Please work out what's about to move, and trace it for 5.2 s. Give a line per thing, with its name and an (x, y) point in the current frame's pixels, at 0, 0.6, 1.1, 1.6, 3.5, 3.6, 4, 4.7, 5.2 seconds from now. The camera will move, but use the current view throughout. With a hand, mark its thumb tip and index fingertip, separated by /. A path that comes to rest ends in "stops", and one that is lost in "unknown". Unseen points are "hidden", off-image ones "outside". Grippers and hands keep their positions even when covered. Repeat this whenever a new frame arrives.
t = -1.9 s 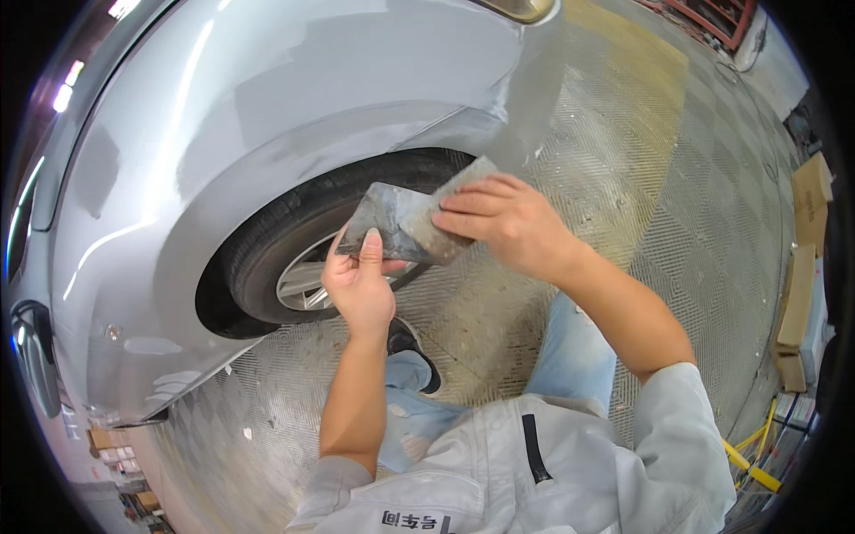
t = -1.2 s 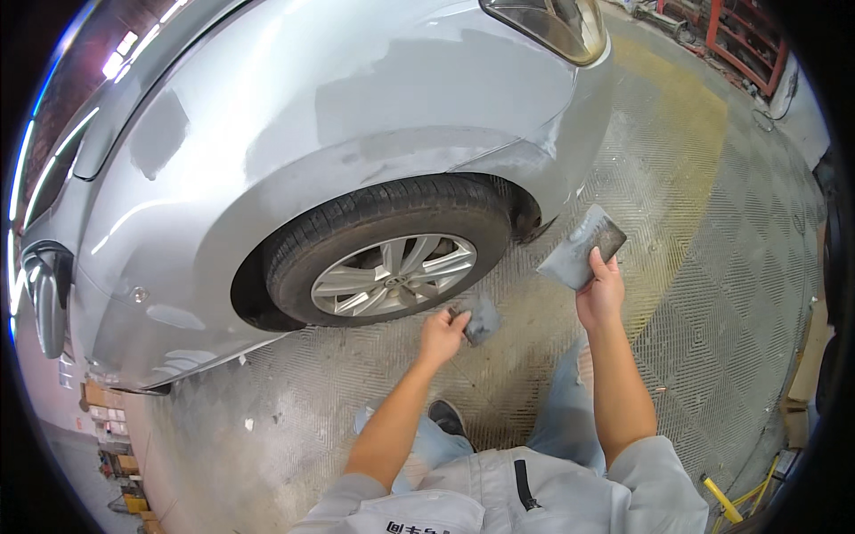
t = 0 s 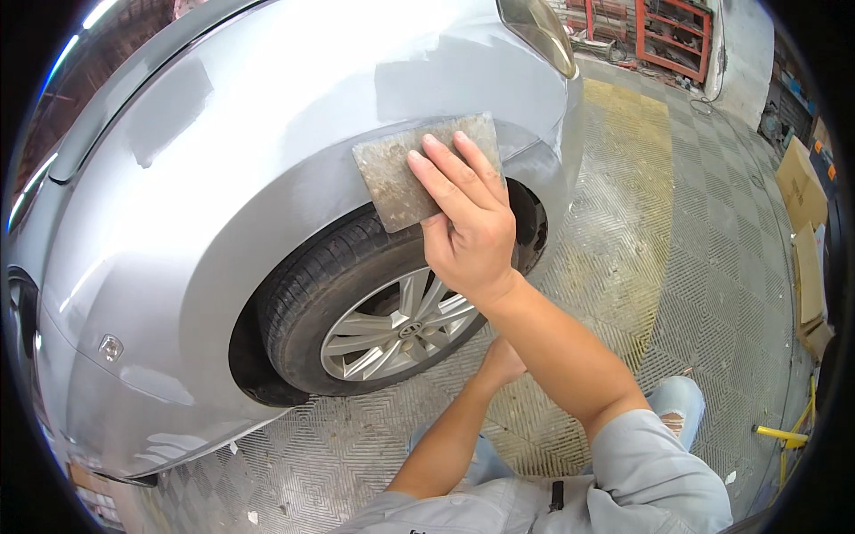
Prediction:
wide rectangular metal putty spreader: (427, 170) (423, 192) (420, 198) (387, 176) (435, 156) (436, 156) (449, 189) (471, 215) (566, 259)
left hand: (548, 346)/(545, 327) (548, 354)/(546, 335) (550, 351)/(547, 333) (550, 347)/(547, 330) (548, 353)/(546, 335) (548, 354)/(546, 335) (547, 363)/(542, 336) (536, 343)/(527, 328) (495, 297)/(500, 284)
right hand: (439, 205)/(413, 158) (441, 227)/(407, 186) (436, 228)/(402, 189) (401, 211)/(360, 171) (441, 193)/(420, 150) (441, 195)/(420, 152) (456, 224)/(435, 184) (480, 244)/(460, 210) (579, 271)/(566, 262)

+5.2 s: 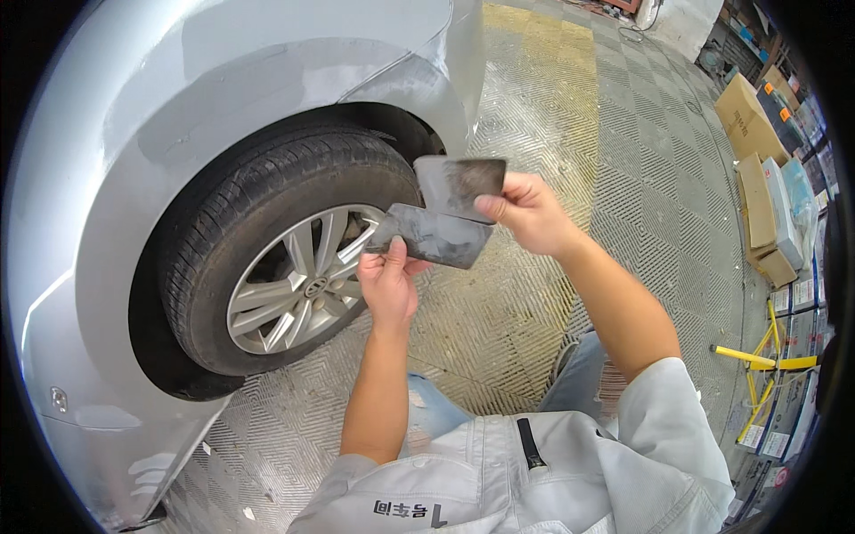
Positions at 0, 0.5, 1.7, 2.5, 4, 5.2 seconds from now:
wide rectangular metal putty spreader: (461, 187) (509, 239) (474, 208) (331, 80) (337, 90) (363, 105)
dark putty knife with gray filler: (434, 236) (412, 228) (424, 230) (429, 269) hidden (449, 283)
left hand: (390, 239)/(394, 223) (381, 235)/(383, 223) (417, 242)/(414, 225) (431, 250)/(431, 246) (437, 255)/(435, 260) (442, 263)/(440, 264)
right hand: (479, 198)/(462, 189) (499, 207)/(488, 212) (480, 205)/(484, 183) (348, 99)/(321, 68) (348, 117)/(325, 88) (373, 135)/(350, 106)

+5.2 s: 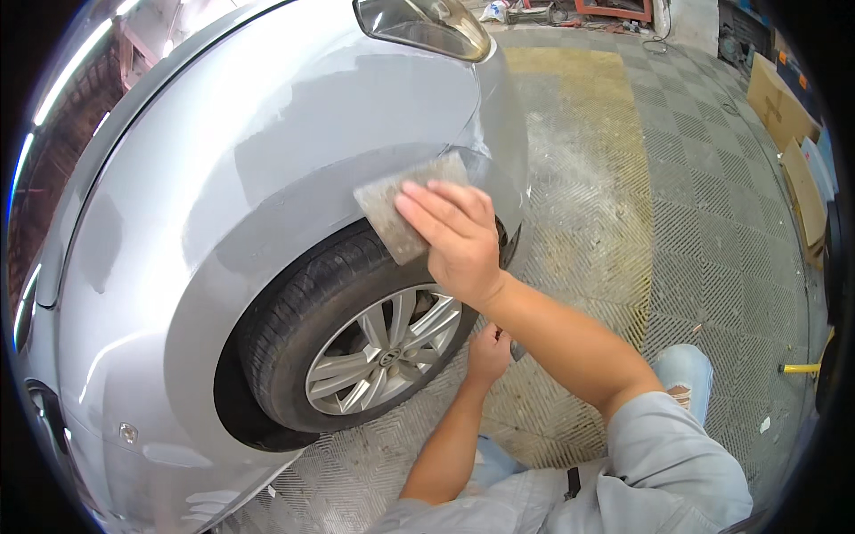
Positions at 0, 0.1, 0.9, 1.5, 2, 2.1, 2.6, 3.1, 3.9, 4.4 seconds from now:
wide rectangular metal putty spreader: (412, 204) (404, 197) (509, 269) (564, 280) (305, 250) (258, 270) (267, 245) (361, 195) (551, 212) (552, 244)
dark putty knife with gray filler: (516, 347) (515, 349) (496, 316) (518, 315) (514, 310) (513, 311) (506, 317) (506, 317) (486, 292) (491, 283)
left hand: (508, 329)/(507, 330) (508, 328)/(507, 330) (460, 319)/(464, 310) (487, 319)/(491, 314) (495, 312)/(497, 306) (494, 313)/(497, 307) (486, 318)/(488, 313) (484, 320)/(487, 317) (454, 299)/(458, 287) (461, 288)/(467, 281)
right hand: (425, 229)/(400, 208) (421, 222)/(395, 199) (526, 274)/(512, 269) (567, 265)/(562, 263) (344, 283)/(304, 266) (292, 314)/(260, 298) (295, 297)/(281, 281) (389, 236)/(360, 233) (555, 220)/(541, 214) (584, 259)/(563, 244)

